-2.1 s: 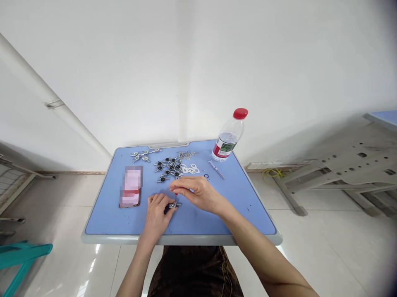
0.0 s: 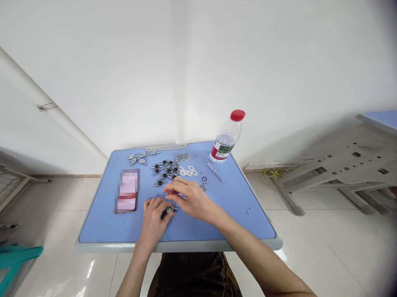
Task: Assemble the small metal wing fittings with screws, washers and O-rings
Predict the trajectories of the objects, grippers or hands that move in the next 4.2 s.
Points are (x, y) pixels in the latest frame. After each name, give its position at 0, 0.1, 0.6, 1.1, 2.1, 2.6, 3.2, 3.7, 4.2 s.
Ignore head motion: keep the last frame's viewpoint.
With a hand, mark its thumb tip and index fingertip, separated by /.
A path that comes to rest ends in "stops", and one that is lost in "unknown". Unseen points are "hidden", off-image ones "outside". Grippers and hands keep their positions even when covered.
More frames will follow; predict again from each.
right hand: (169, 192)/(165, 193) (170, 191)/(167, 192) (171, 193)/(172, 193) (170, 195)/(169, 195) (168, 195)/(162, 199) (174, 190)/(171, 194) (176, 189)/(172, 193) (175, 188)/(172, 190) (176, 185)/(172, 186)

